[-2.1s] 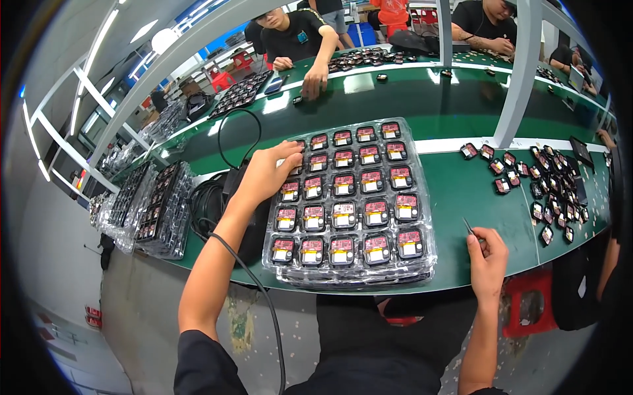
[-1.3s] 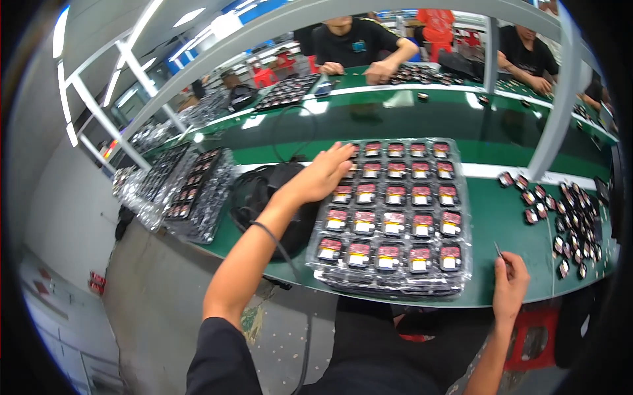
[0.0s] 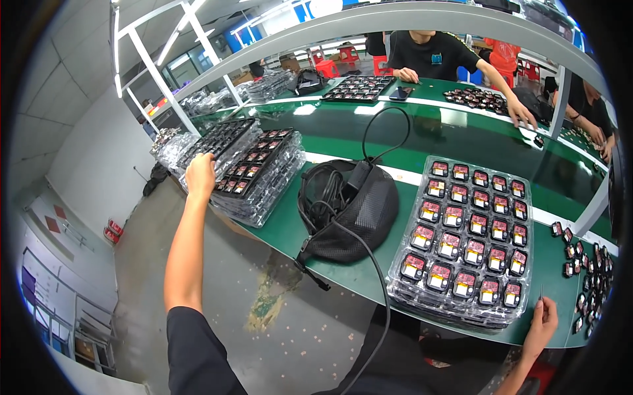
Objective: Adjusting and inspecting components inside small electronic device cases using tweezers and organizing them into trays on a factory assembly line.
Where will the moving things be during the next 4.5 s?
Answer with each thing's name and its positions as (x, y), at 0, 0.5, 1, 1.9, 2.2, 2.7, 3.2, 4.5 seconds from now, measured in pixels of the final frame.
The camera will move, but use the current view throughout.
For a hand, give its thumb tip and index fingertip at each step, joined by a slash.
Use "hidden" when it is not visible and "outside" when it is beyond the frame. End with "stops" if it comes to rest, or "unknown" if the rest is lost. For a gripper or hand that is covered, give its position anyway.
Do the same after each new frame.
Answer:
black plastic compartment tray: (220, 140) (211, 125) (480, 237) (479, 225) stops
left hand: (212, 162)/(211, 158) (191, 147)/(190, 140) (392, 277)/(416, 269) (384, 272)/(393, 251) (286, 301)/(287, 292) (433, 384)/(436, 379) outside (462, 377)/(468, 376)
right hand: (542, 302)/(539, 302) (541, 305)/(540, 304) (535, 307)/(538, 303) (529, 303)/(535, 295) (532, 307)/(551, 292) unknown

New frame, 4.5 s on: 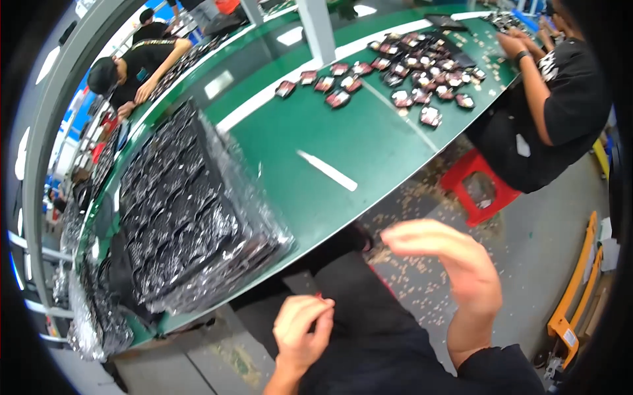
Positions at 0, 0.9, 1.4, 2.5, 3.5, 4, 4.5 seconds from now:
metal tweezers: (328, 171) (305, 167) (326, 173) (345, 189) (426, 312) (424, 293) hidden
bunch of small black device cases: (420, 96) (420, 96) (420, 96) (371, 102) (286, 159) stops
bunch of small black device cases: (415, 56) (415, 56) (415, 56) (415, 56) (415, 56) (393, 54) (368, 84)
left hand: (328, 307)/(327, 303) (388, 324)/(394, 317) (379, 301)/(386, 291) (368, 208)/(377, 197) (421, 312)/(430, 311) (419, 293)/(426, 291) (418, 295)/(426, 293)
right hand: (460, 280)/(397, 255) (310, 176)/(316, 160) (418, 106)/(444, 70) (375, 130)/(376, 86) (336, 124)/(328, 82) (376, 64)/(385, 42) (359, 93)/(355, 74)

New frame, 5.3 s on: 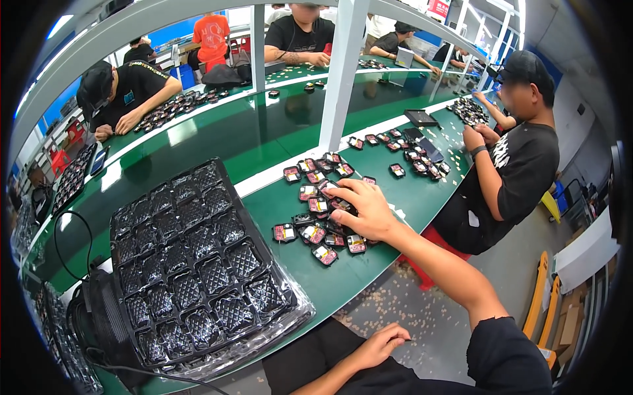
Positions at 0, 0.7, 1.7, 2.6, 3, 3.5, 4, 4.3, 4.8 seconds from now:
metal tweezers: hidden hidden (369, 344) hidden hidden hidden hidden hidden (359, 360)
small black device case with red circuit board: (325, 255) (325, 255) (325, 255) (326, 263) (326, 267) (324, 277) (325, 280) (334, 288) (324, 361)
left hand: (402, 340)/(407, 338) (387, 337)/(390, 329) (351, 368)/(348, 360) outside unknown
right hand: (333, 216)/(331, 191) (363, 324)/(354, 280) (360, 359)/(350, 349) (353, 280)/(339, 266) (352, 288)/(335, 272) (329, 296)/(331, 270) (326, 291)/(336, 276) (339, 295)/(350, 279) (339, 372)/(346, 350)

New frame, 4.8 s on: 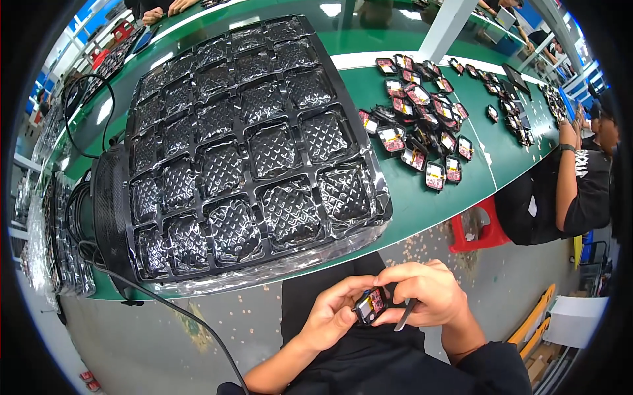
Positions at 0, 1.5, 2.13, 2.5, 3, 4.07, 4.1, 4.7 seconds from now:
metal tweezers: (405, 315) (378, 290) (369, 271) (366, 285) (366, 284) (372, 288) (373, 287) (367, 285)
small black device case with red circuit board: (371, 305) (359, 305) (356, 297) (346, 300) stops
left hand: (342, 312)/(375, 277) (336, 285)/(369, 280) (368, 320)/(347, 273) (357, 322)/(338, 278) (357, 319)/(340, 278) (362, 316)/(340, 279) (361, 315)/(339, 278) (353, 314)/(337, 275)
right hand: (375, 322)/(396, 297) (389, 291)/(380, 274) (370, 289)/(362, 279) (371, 291)/(373, 280) (371, 289)/(374, 279) (371, 290)/(375, 286) (371, 289)/(375, 286) (373, 286)/(378, 278)

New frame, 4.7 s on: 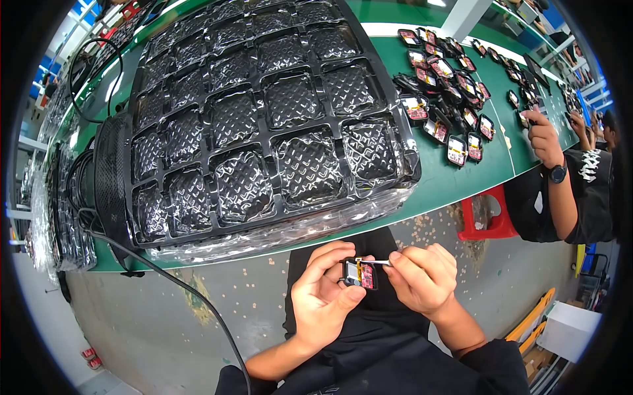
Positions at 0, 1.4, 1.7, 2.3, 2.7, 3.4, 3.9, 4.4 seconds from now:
metal tweezers: (381, 262) (379, 261) (378, 263) (374, 270) (400, 267) (416, 188) (426, 156) (442, 223)
small black device case with red circuit board: (360, 274) (361, 272) (360, 273) (359, 283) (343, 303) (164, 205) (143, 201) (146, 213)
small black device case with red circuit board: (435, 129) (435, 129) (435, 129) (435, 129) (435, 129) (435, 129) (424, 140) (430, 203)
left hand: (366, 292)/(350, 249) (371, 292)/(353, 251) (372, 293)/(351, 251) (371, 303)/(349, 256) (358, 328)/(333, 283) (182, 210)/(165, 201) (190, 233)/(159, 203) (334, 341)/(319, 318)
right hand: (386, 263)/(393, 254) (384, 264)/(389, 261) (381, 265)/(385, 262) (377, 274)/(384, 266) (397, 270)/(408, 255) (413, 195)/(424, 178) (418, 167)/(432, 149) (416, 222)/(437, 208)

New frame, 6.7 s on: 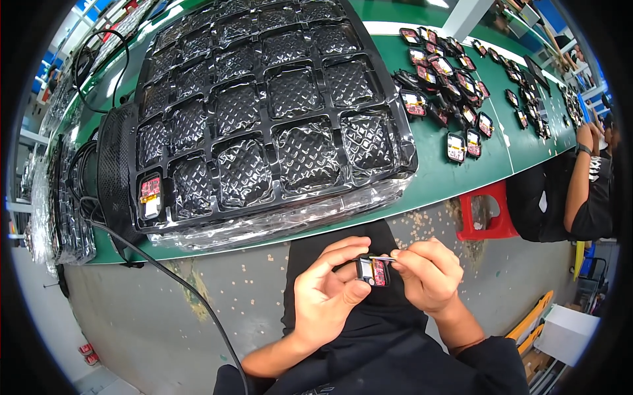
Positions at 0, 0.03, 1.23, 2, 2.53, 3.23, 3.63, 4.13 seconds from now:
metal tweezers: (386, 259) (386, 259) (388, 265) (461, 174) (435, 287) (385, 262) (379, 260) (379, 261)
small black device case with red circuit board: (373, 272) (373, 272) (367, 283) (197, 182) stops
small black device case with red circuit board: (456, 147) (456, 147) (456, 147) (456, 164) (413, 257) (355, 276) stops
left hand: (369, 290)/(363, 246) (369, 290)/(363, 246) (367, 310)/(354, 260) (211, 203)/(188, 201) (365, 315)/(350, 268) (364, 302)/(348, 252) (366, 300)/(351, 252) (376, 299)/(356, 248)
right hand: (391, 261)/(398, 253) (391, 261)/(398, 253) (396, 262)/(400, 254) (446, 177)/(461, 167) (392, 284)/(433, 254) (386, 266)/(389, 253) stops

